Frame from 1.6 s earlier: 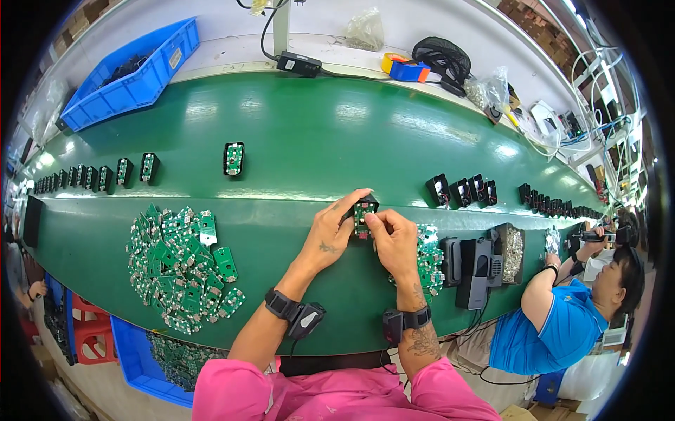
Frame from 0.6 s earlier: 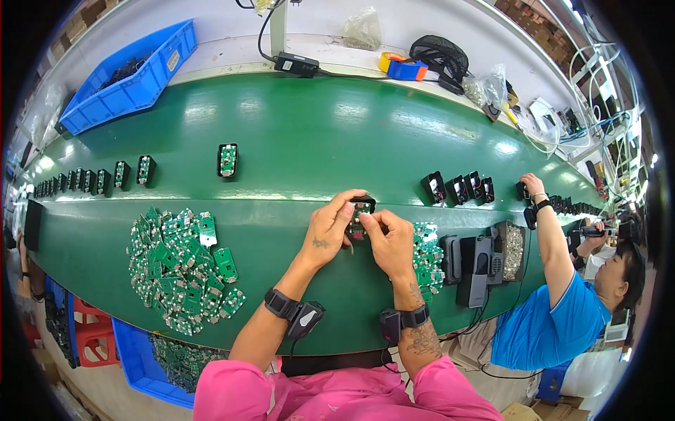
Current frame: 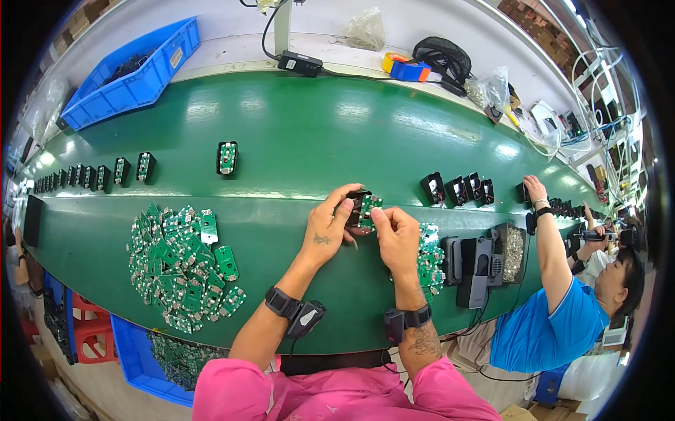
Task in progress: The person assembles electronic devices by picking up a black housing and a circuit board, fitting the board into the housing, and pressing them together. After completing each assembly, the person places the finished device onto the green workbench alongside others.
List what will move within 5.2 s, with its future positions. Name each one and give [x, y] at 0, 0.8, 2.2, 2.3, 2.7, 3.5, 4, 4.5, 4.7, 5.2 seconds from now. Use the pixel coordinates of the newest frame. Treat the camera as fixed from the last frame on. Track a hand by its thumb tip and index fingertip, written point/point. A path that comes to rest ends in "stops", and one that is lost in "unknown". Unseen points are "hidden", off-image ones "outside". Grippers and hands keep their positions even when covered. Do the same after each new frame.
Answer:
black plastic housing: [358, 207] [362, 209] [360, 212] [360, 212] [359, 215] [347, 209] [261, 162] stops
green circuit board: [369, 212] [361, 213] [360, 212] [360, 212] [359, 215] [347, 209] [261, 162] stops
black plastic housing: [433, 188] [433, 188] [433, 188] [433, 188] [433, 188] [433, 188] [433, 188] [433, 188] [397, 190] [361, 256]
left hand: [351, 200]/[358, 188] [346, 198]/[361, 189] [355, 206]/[358, 194] [354, 207]/[358, 195] [353, 209]/[358, 196] [330, 193]/[334, 193] [322, 204]/[324, 207] [343, 202]/[342, 207] [372, 215]/[360, 201] [379, 233]/[375, 192]
right hand: [375, 209]/[376, 223] [364, 221]/[370, 218] [369, 213]/[371, 196] [370, 212]/[371, 195] [368, 213]/[368, 193] [348, 227]/[362, 177] [279, 184]/[285, 141] [413, 169]/[427, 150] [405, 190]/[422, 172] [378, 227]/[395, 236]

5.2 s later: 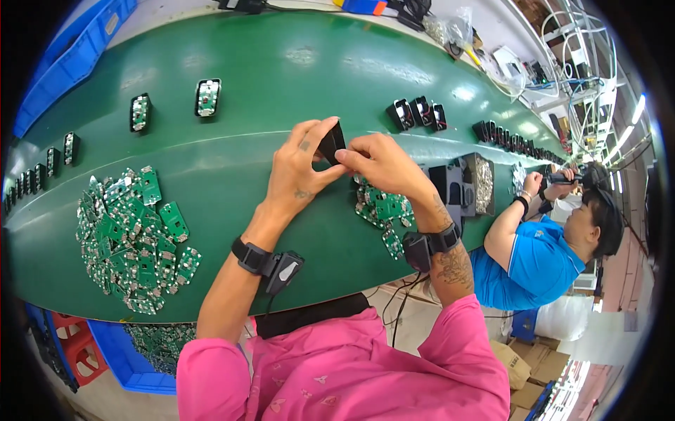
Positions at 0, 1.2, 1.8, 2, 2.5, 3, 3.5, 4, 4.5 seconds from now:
black plastic housing: [331, 144] [303, 128] [327, 144] [334, 151] [336, 146] [336, 134] [330, 135] [324, 130] [329, 136]
green circuit board: hidden [351, 236] [372, 177] [375, 153] [343, 151] [335, 149] [318, 144] [330, 142] [336, 148]
green circuit board: hidden [327, 231] [321, 202] stops
left hand: [339, 164]/[332, 118] [314, 130]/[317, 129] [338, 152]/[332, 156] [340, 160]/[336, 165] [342, 161]/[341, 162] [338, 164]/[332, 114] [330, 149]/[328, 115] [317, 150]/[327, 118] [319, 153]/[338, 127]
right hand: [338, 157]/[358, 166] [338, 249]/[362, 222] [378, 178]/[388, 173] [383, 156]/[387, 148] [359, 169]/[357, 155] [354, 147]/[352, 136] [328, 148]/[324, 139] [336, 154]/[337, 150] [336, 159]/[338, 158]

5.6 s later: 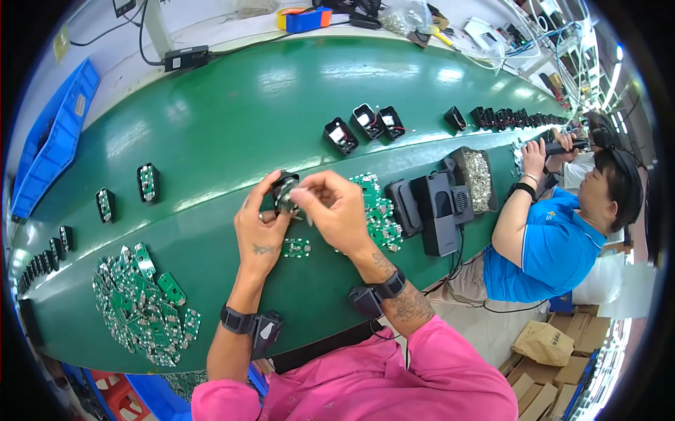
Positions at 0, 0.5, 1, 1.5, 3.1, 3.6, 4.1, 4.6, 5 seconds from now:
black plastic housing: [285, 191] [270, 189] [275, 188] [274, 200] [177, 178] stops
green circuit board: [292, 201] [274, 204] [277, 193] [274, 200] [177, 176] stops
black plastic housing: [341, 136] [341, 136] [341, 136] [341, 136] [267, 194] [244, 179] [260, 188] stops
green circuit board: [296, 248] [296, 248] [296, 248] [296, 248] [296, 248] [291, 253] [304, 186] [280, 191] [275, 188]
left hand: [289, 207]/[277, 172] [275, 204]/[272, 171] [275, 196]/[271, 164] [276, 192]/[275, 177] [298, 202]/[270, 159] [269, 186]/[255, 159] [281, 195]/[269, 164] stops
right hand: [295, 192]/[299, 189] [293, 201]/[298, 205] [292, 191]/[305, 198] [291, 194]/[288, 169] [282, 173]/[291, 168] [303, 261]/[302, 242] [315, 189]/[307, 180] [296, 189]/[289, 184] [292, 186]/[284, 180]

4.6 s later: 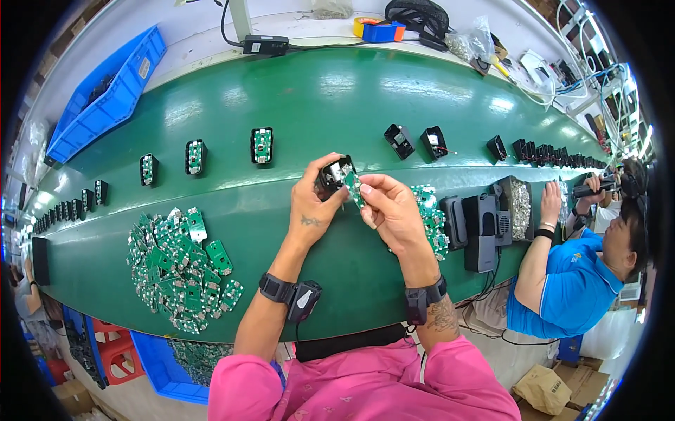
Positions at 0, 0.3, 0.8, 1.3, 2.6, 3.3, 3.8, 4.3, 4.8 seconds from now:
black plastic housing: [334, 177] [332, 179] [344, 176] [331, 202] [354, 287] [368, 305] [368, 304] [355, 295] [333, 298]
green circuit board: [351, 184] [347, 182] [344, 196] [358, 198] [344, 297] [355, 315] [355, 316] [349, 302] [345, 282]
left hand: [347, 191]/[338, 158] [346, 189]/[338, 156] [356, 205]/[349, 169] [340, 210]/[342, 202] [347, 299]/[333, 262] [351, 318]/[341, 271] [351, 322]/[348, 276] [343, 311]/[336, 274] [347, 307]/[334, 270]
right hand: [365, 186]/[358, 181] [362, 183]/[354, 176] [354, 197]/[347, 192] [368, 196]/[359, 187] [362, 294]/[359, 290] [373, 323]/[375, 322] [374, 324]/[375, 321] [360, 310]/[361, 307] [356, 278]/[363, 288]

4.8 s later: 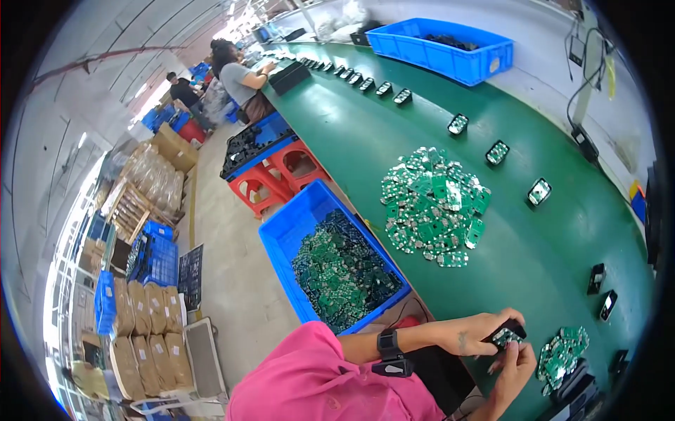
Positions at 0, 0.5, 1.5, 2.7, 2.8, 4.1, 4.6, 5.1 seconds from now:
black plastic housing: [507, 333] [516, 343] [519, 339] [553, 205] [558, 210] stops
green circuit board: [506, 338] [518, 347] [514, 343] [553, 205] [558, 210] stops
black plastic housing: [597, 278] [597, 278] [597, 278] [597, 278] [597, 278] [506, 343] [509, 341] [511, 338]
left hand: [499, 349]/[521, 320] [505, 354]/[525, 329] [499, 339]/[521, 319] [553, 199]/[554, 187] [559, 203]/[559, 185] [491, 362]/[508, 353] [507, 361]/[506, 363] [500, 355]/[507, 355]
right hand: [514, 343]/[506, 354] [522, 354]/[510, 364] [511, 345]/[503, 358] [494, 336]/[505, 329] [500, 339]/[508, 333] [517, 365]/[530, 364] [557, 392]/[567, 389] [518, 369]/[525, 361]

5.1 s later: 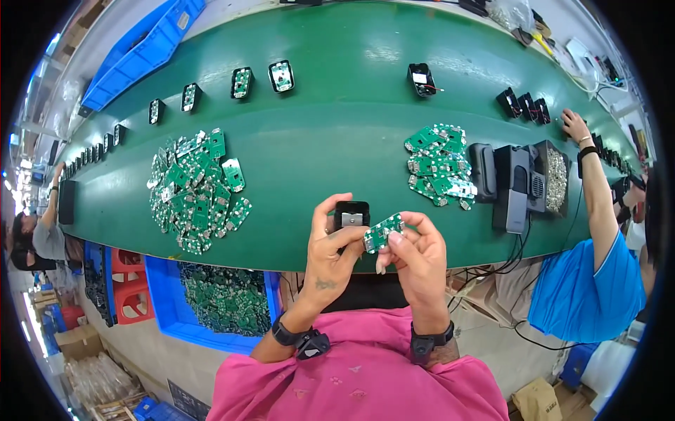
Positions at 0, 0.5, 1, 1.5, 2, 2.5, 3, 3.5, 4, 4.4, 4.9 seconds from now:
black plastic housing: [351, 219] [354, 220] [363, 224] [363, 218] [361, 217] [356, 218] [360, 217] [366, 218] [366, 222] [364, 226] [350, 224]
green circuit board: [384, 233] [370, 236] [362, 231] [365, 227] [364, 233] [365, 234] [358, 230] [364, 241] [363, 242] [364, 229] [351, 223]
left hand: [364, 239]/[370, 232] [361, 247]/[361, 214] [362, 238]/[359, 204] [362, 237]/[357, 203] [352, 242]/[357, 206] [350, 245]/[360, 211] [357, 242]/[354, 202] [364, 253]/[365, 207] [350, 237]/[358, 204] [353, 240]/[355, 201] [343, 221]/[346, 203]
right hand: [396, 233]/[398, 216] [380, 237]/[384, 226] [376, 239]/[378, 221] [378, 234]/[380, 231] [373, 245]/[379, 244] [368, 246]/[373, 246] [380, 226]/[383, 228] [377, 240]/[377, 242] [368, 249]/[373, 253] [369, 237]/[376, 247] [361, 230]/[361, 194]

